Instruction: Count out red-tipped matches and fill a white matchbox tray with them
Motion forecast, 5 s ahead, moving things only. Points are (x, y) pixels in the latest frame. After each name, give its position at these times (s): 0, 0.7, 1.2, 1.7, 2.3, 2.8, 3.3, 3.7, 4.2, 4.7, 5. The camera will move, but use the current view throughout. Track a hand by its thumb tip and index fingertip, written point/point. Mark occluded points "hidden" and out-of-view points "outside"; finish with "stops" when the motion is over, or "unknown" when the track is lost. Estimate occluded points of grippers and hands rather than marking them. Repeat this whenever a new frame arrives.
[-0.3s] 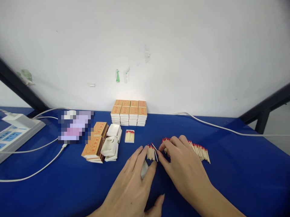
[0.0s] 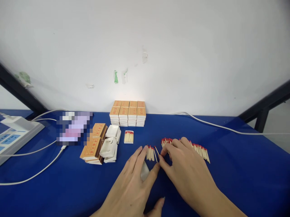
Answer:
red-tipped match: hidden hidden hidden hidden (162, 146) (158, 149) (158, 152) (157, 154) (157, 155) (157, 155) hidden
red-tipped match: hidden hidden hidden hidden hidden hidden hidden hidden (161, 148) (160, 149) (159, 154)
left hand: (151, 191)/(161, 161) (149, 181)/(154, 160) (152, 183)/(156, 160) (154, 185)/(155, 161) (153, 184)/(156, 162) stops
right hand: (165, 152)/(165, 160) (162, 150)/(162, 158) (160, 151)/(159, 156) (160, 150)/(158, 154) (169, 145)/(166, 152) (164, 148)/(166, 156) (164, 151)/(164, 159) (163, 151)/(163, 161) (167, 147)/(166, 152) (167, 148)/(168, 156) (164, 153)/(166, 159)

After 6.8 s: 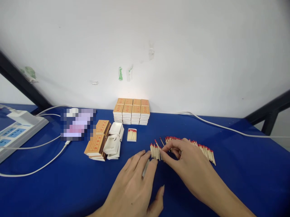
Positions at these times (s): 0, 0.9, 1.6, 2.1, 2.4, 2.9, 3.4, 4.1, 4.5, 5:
red-tipped match: (162, 142) (162, 142) (162, 142) (162, 142) (162, 143) (164, 149) (162, 153) hidden hidden hidden
left hand: (156, 182)/(161, 160) (155, 183)/(160, 161) (155, 183)/(160, 160) (155, 183)/(159, 160) (154, 179)/(157, 157) (153, 178)/(157, 157) (153, 178)/(159, 159) (160, 183)/(160, 147) (162, 176)/(160, 144) (159, 167)/(157, 142)
right hand: (161, 150)/(165, 158) (160, 152)/(165, 160) (161, 152)/(166, 160) (165, 142)/(168, 149) (166, 142)/(168, 147) (169, 149)/(171, 157) (167, 152)/(168, 161) (162, 158)/(166, 157) (163, 150)/(165, 154) (166, 145)/(156, 140)

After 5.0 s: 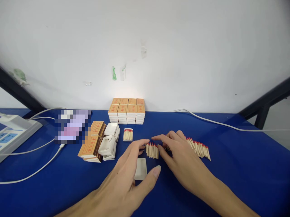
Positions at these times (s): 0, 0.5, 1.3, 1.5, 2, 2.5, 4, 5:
small bunch of red-tipped matches: (152, 151) (152, 151) (152, 151) (153, 151) (153, 151) (153, 151) (148, 146) (148, 146)
left hand: (154, 166)/(152, 141) (147, 160)/(145, 143) (149, 164)/(152, 149) (151, 165)/(152, 149) (150, 167)/(152, 149) (150, 166)/(152, 148) (150, 166)/(153, 147) (151, 167)/(154, 150)
right hand: (161, 143)/(152, 139) (159, 144)/(148, 143) (161, 141)/(153, 143) (161, 141)/(152, 144) (165, 140)/(158, 143) (165, 147)/(164, 159) (159, 144)/(154, 150) (160, 142)/(155, 146)

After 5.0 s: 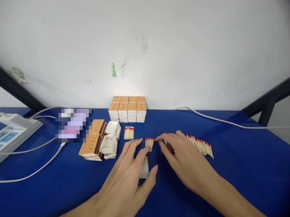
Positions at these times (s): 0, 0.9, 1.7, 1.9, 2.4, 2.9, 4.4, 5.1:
red-tipped match: hidden (165, 142) (161, 140) (160, 140) (160, 142) (159, 142) (156, 145) hidden
right hand: (161, 140)/(156, 145) (167, 136)/(166, 140) (162, 141)/(165, 143) (162, 141)/(164, 141) (163, 140)/(161, 139) (163, 140)/(162, 142) (161, 141)/(161, 146) (167, 143)/(168, 148)

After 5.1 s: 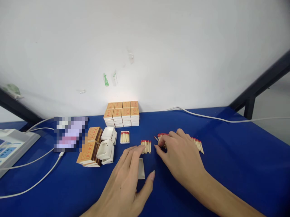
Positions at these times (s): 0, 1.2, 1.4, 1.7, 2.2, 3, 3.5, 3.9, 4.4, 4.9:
red-tipped match: (157, 140) (155, 145) (155, 145) (155, 145) (154, 146) (152, 147) (155, 148) (155, 149) (155, 149) hidden
right hand: (161, 144)/(162, 149) (163, 148)/(165, 155) (162, 143)/(163, 152) (159, 141)/(161, 148) (156, 140)/(161, 146) (158, 144)/(160, 151) (157, 142)/(157, 143) (159, 140)/(152, 141) (161, 145)/(160, 147) (163, 140)/(161, 142)

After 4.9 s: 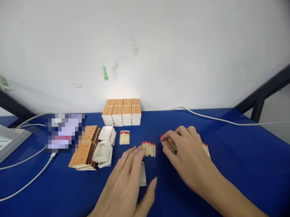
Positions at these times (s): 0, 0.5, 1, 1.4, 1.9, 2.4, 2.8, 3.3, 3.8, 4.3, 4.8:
red-tipped match: hidden (162, 141) (160, 143) (153, 145) (153, 147) (154, 149) hidden hidden hidden hidden hidden
right hand: (166, 142)/(163, 144) (166, 141)/(168, 145) (166, 142)/(168, 150) (156, 147)/(160, 155) (155, 146)/(159, 155) (155, 146)/(159, 154) (155, 146)/(157, 154) (163, 145)/(166, 150) (163, 145)/(166, 152) (166, 146)/(168, 153) (158, 147)/(162, 156)

